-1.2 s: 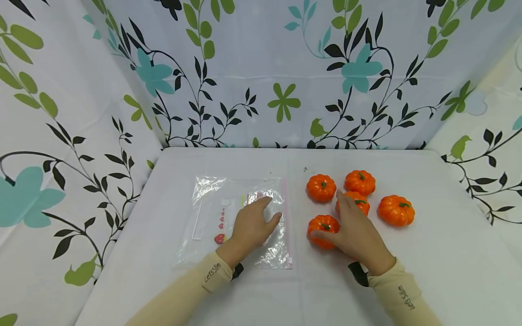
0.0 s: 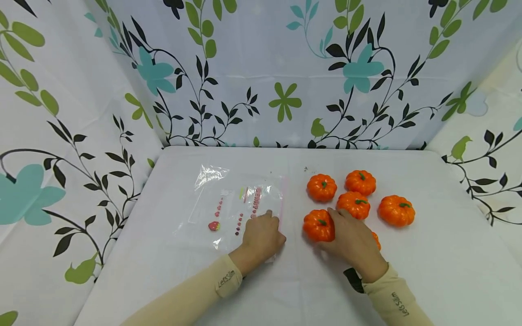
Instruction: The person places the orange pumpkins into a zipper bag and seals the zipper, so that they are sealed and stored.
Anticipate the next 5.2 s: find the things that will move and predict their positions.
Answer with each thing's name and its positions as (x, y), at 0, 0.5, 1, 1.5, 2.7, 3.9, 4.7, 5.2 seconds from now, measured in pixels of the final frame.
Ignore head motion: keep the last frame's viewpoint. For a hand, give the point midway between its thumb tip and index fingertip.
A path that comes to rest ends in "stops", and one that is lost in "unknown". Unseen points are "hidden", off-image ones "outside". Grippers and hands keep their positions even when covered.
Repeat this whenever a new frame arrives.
clear zipper bag: (231, 211) (228, 201) (234, 191) (237, 197) (229, 205) stops
small orange pumpkin: (319, 225) (311, 223) (300, 216) (285, 218) (277, 215) (256, 212) (242, 218) (236, 215)
left hand: (269, 233) (254, 224) (253, 216) (258, 222) (264, 221) (268, 214) stops
right hand: (319, 226) (310, 223) (298, 215) (284, 216) (282, 216) (267, 215) (260, 219) (286, 215)

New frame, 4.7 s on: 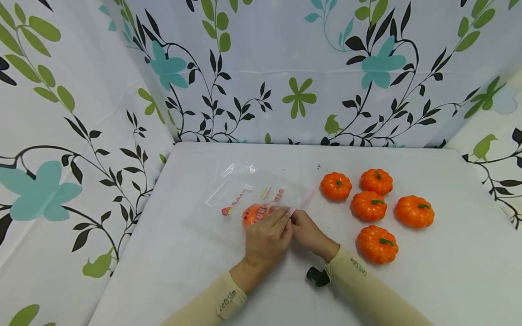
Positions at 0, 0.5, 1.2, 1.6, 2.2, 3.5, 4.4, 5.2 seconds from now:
small orange pumpkin: (257, 217) (210, 222) stops
small orange pumpkin: (377, 244) (377, 244) (377, 244) (377, 244) (364, 238) (288, 214) (262, 213) (250, 218)
right hand: (273, 217) (301, 214) (377, 219) (374, 242) (359, 237) (284, 214) (282, 212) unknown

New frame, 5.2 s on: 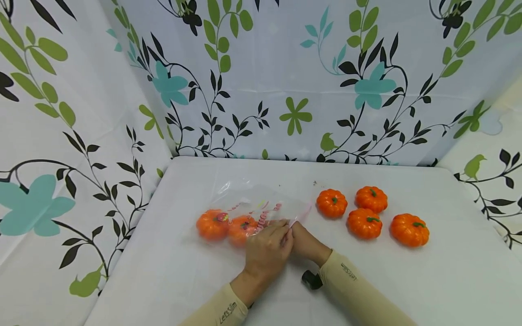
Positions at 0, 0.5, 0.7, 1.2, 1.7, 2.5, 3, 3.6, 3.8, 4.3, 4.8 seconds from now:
small orange pumpkin: (365, 224) (365, 224) (365, 224) (365, 224) (365, 223) (356, 225) (312, 225) (285, 223) (279, 219) (270, 217) (270, 217)

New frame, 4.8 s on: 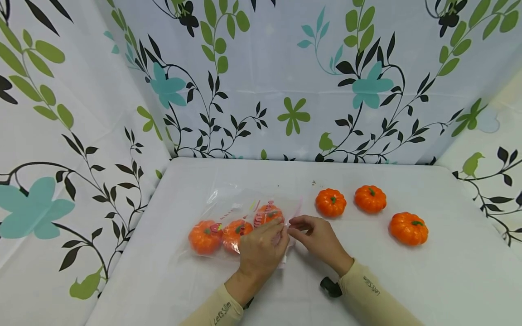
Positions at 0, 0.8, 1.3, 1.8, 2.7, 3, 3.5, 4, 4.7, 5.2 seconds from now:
small orange pumpkin: (268, 217) (254, 208) (243, 209) stops
small orange pumpkin: (330, 202) (330, 202) (330, 202) (330, 202) (330, 204) (320, 209) (296, 222) (279, 217) (267, 213) (267, 212)
right hand: (283, 226) (266, 214) (285, 220) (335, 187) (328, 205) (319, 210) (293, 223) (280, 221) (280, 215) (295, 221)

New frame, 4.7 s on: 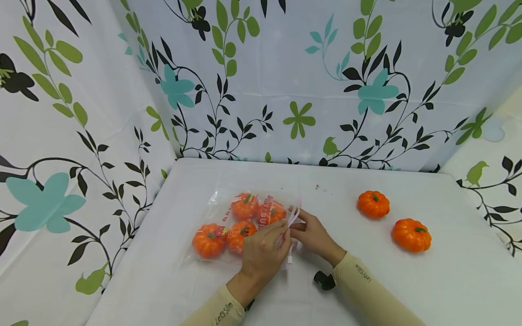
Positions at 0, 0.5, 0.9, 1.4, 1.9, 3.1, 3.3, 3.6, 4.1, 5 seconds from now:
small orange pumpkin: (272, 215) (272, 213) (269, 214) (257, 208) hidden (257, 204) stops
small orange pumpkin: (374, 204) (374, 204) (374, 204) (374, 204) (374, 204) (374, 204) (374, 202) (372, 203) (362, 207) (302, 224)
right hand: (284, 217) (299, 224) (282, 225) (272, 215) unknown

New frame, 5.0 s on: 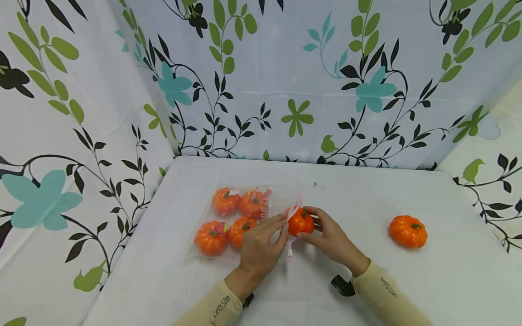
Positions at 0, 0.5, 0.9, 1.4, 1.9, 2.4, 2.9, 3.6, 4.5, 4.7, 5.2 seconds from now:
small orange pumpkin: (299, 222) (285, 219) (279, 215) (275, 215) (276, 214) (278, 215) (276, 212) stops
right hand: (295, 221) (282, 221) (276, 216) (274, 215) (274, 214) (285, 217) (285, 228) (286, 223) (397, 201) (409, 214) (403, 228)

